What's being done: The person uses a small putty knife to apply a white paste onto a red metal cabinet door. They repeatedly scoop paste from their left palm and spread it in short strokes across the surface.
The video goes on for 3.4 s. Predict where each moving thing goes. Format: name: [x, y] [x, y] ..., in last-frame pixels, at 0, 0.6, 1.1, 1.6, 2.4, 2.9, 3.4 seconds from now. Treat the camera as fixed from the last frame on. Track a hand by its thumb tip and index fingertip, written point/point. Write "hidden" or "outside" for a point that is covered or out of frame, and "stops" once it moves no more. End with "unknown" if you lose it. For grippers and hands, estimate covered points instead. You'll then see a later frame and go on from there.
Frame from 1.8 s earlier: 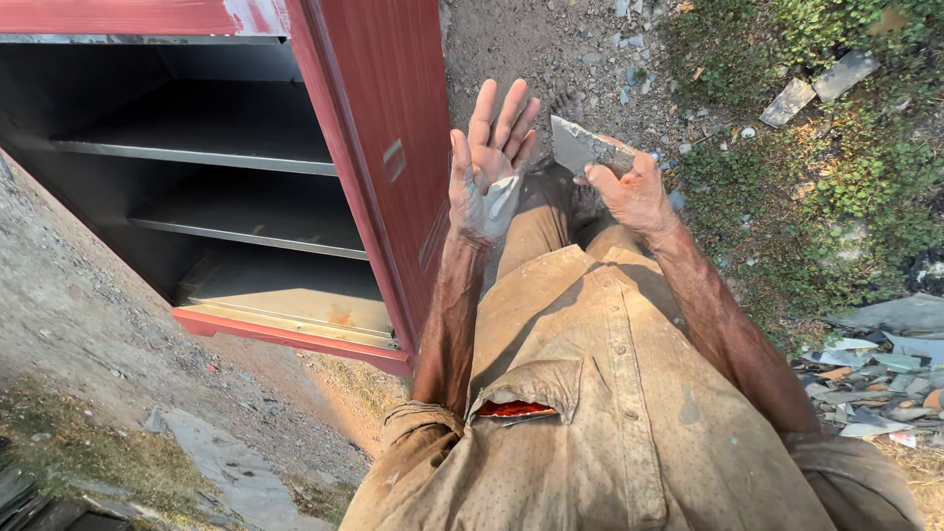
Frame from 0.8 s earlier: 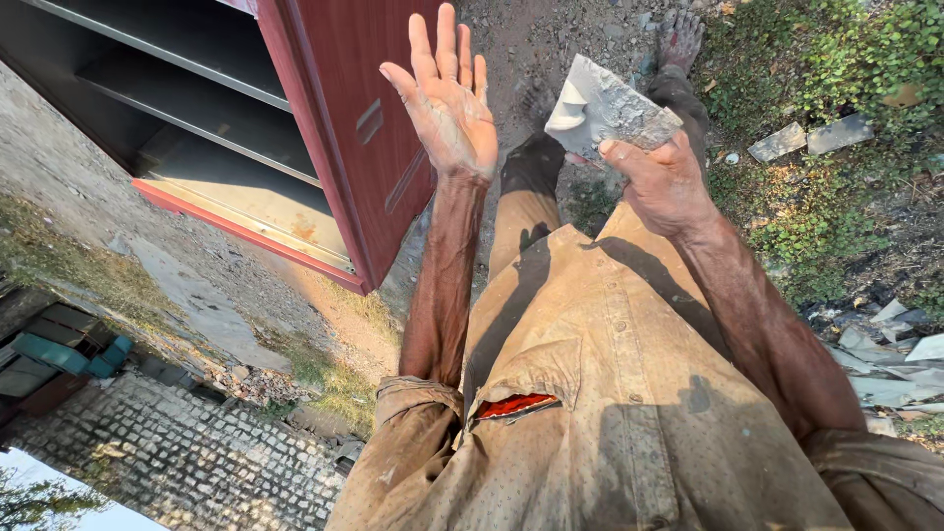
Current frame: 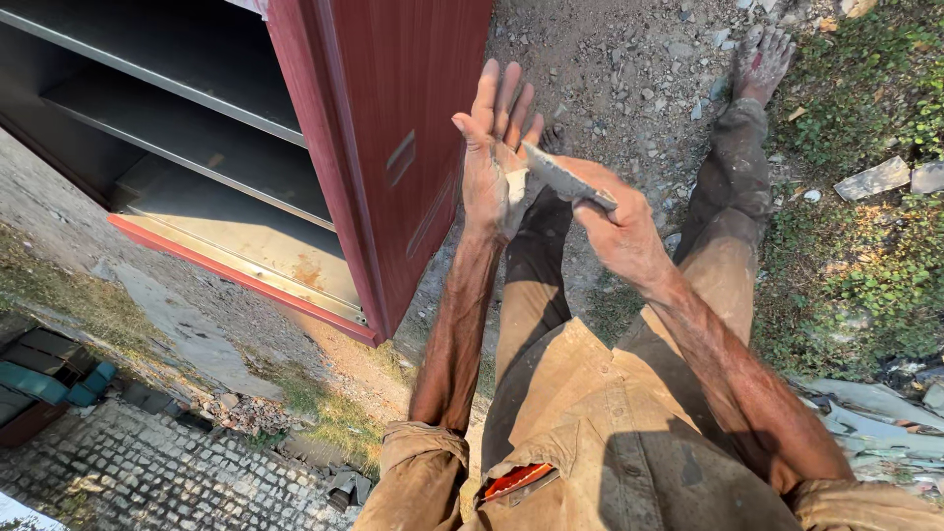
small metal putty knife: [565, 178] [550, 4] outside outside outside outside [498, 150]
left hand: [444, 119]/[486, 60] [454, 176]/[475, 157] [503, 237]/[525, 224] [499, 241]/[523, 230] [514, 225]/[539, 212] [502, 228]/[526, 216] [415, 151]/[444, 116]
right hand: [582, 215]/[554, 170] [550, 28]/outside unknown

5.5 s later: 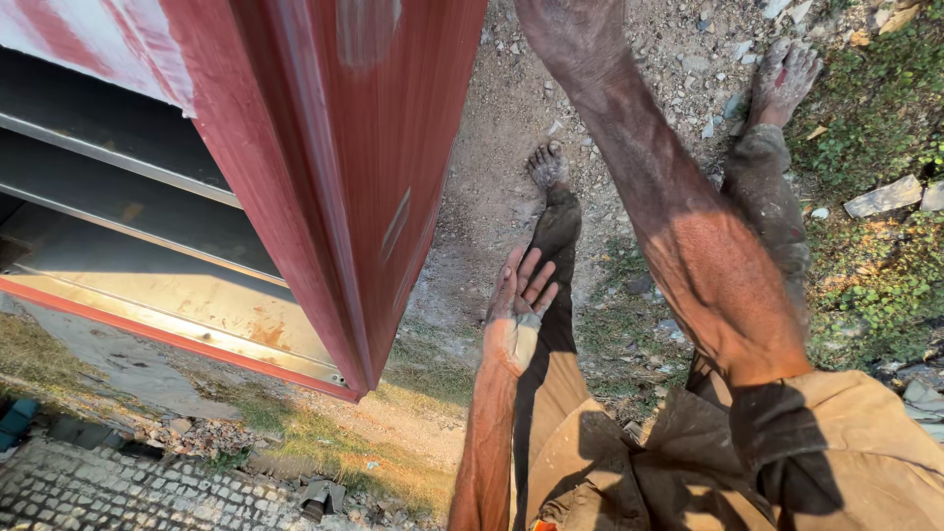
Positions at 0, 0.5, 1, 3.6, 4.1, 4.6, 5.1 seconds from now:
small metal putty knife: hidden [552, 11] [516, 39] [513, 62] [635, 306] outside outside
left hand: [507, 275]/[517, 250] [513, 266]/[523, 241] [514, 274]/[526, 248] [464, 276]/[505, 231] [442, 262]/[487, 177] outside unknown

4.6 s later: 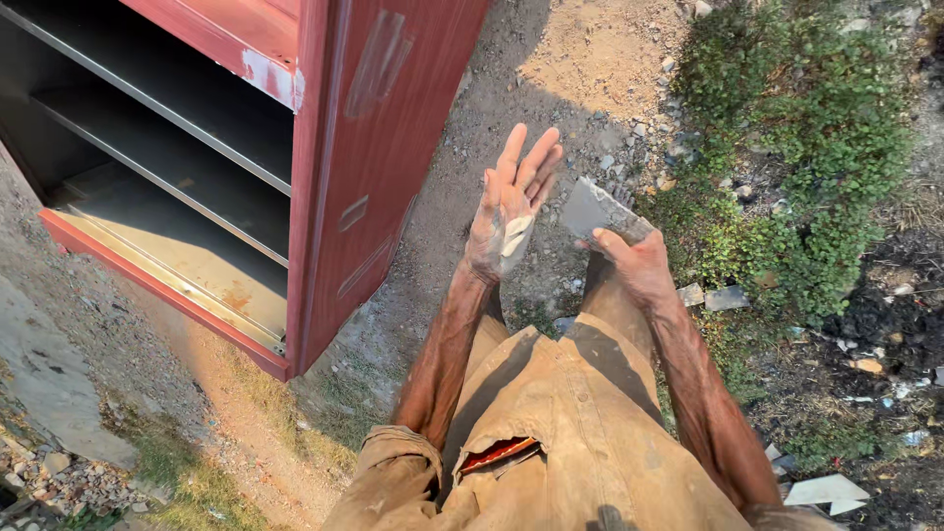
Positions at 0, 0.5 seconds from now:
small metal putty knife: [602, 217] [651, 240]
left hand: [483, 173]/[525, 124] [564, 135]/[637, 77]
right hand: [595, 232]/[589, 212] [651, 256]/[634, 244]

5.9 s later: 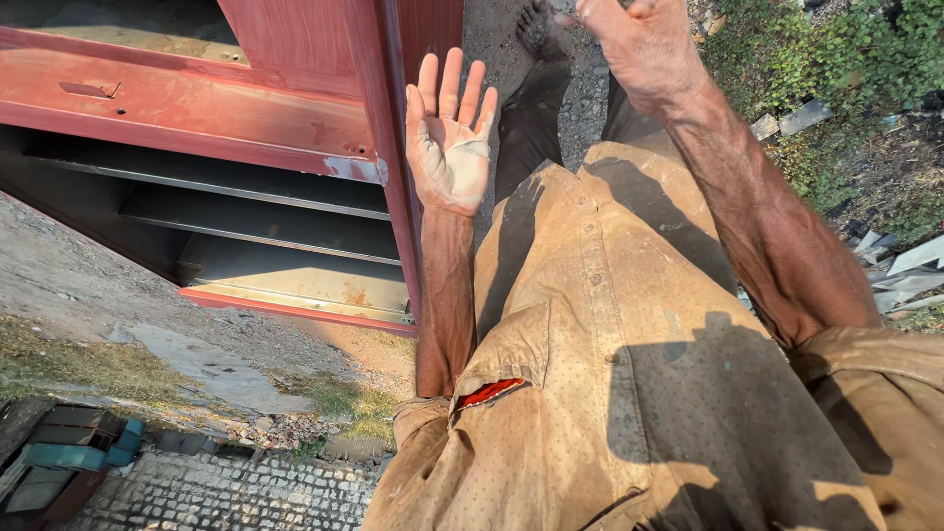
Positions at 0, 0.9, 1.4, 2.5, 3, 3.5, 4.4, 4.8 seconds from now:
small metal putty knife: hidden [595, 119] [609, 42] hidden outside outside [547, 8] [628, 65]
left hand: [411, 98]/[437, 59] outside outside [484, 114]/[498, 109] [491, 116]/[504, 110] [496, 104]/[510, 100] [443, 21]/outside outside

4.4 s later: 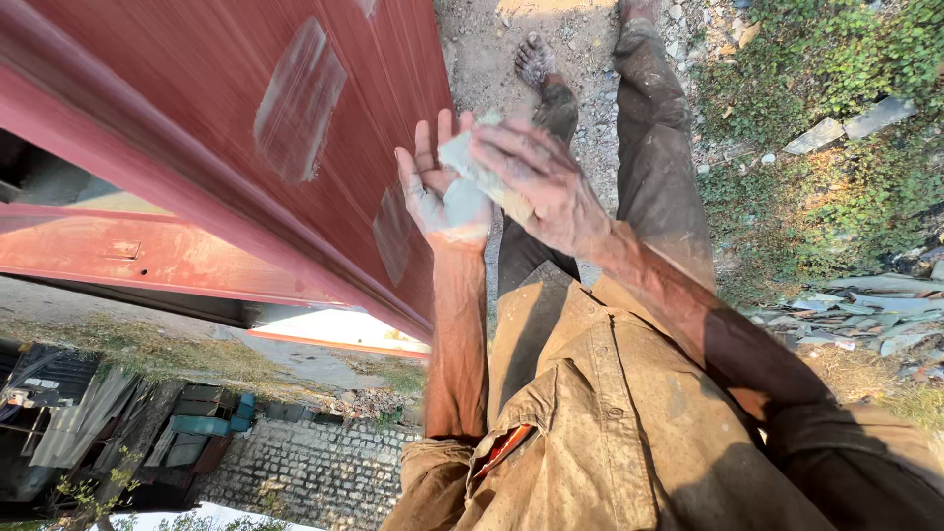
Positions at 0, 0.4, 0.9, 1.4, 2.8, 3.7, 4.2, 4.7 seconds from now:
small metal putty knife: [481, 167] [562, 240] [664, 100] [601, 129] outside hidden hidden hidden
left hand: [395, 157]/[422, 125] [339, 167]/[383, 69] [343, 210]/outside [291, 76]/outside unknown
right hand: [504, 189]/[476, 143] [588, 252]/[547, 218] [659, 123]/[635, 93] [618, 159]/[580, 115] outside unknown

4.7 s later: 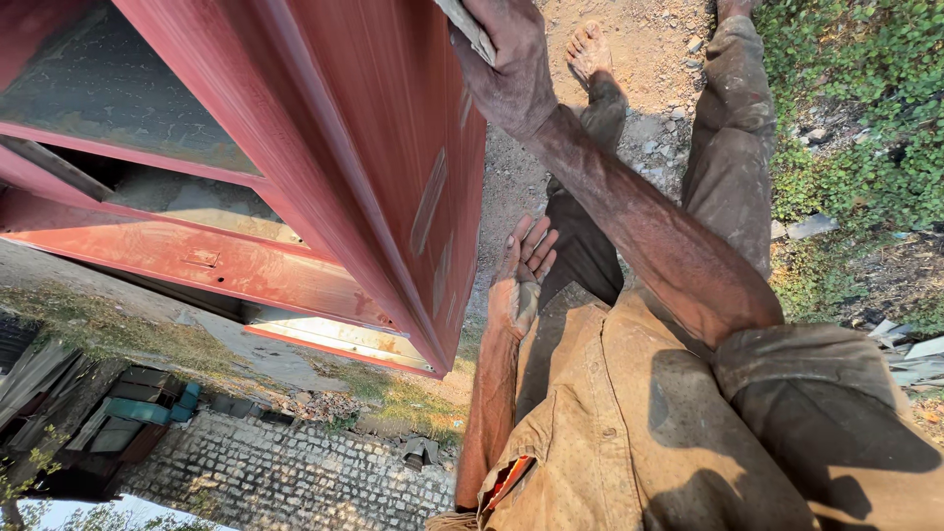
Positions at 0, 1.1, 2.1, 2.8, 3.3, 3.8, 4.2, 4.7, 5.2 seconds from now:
small metal putty knife: hidden outside [665, 254] [823, 69] [783, 52] [891, 71] [838, 58] [786, 91] [695, 150]
left hand: [511, 238]/[530, 217] [522, 227]/[540, 205] [450, 169]/[493, 66] [729, 4]/outside [756, 23]/outside [532, 146]/[542, 116] [554, 152]/[562, 121] [582, 140]/[587, 114] [591, 140]/[604, 117]

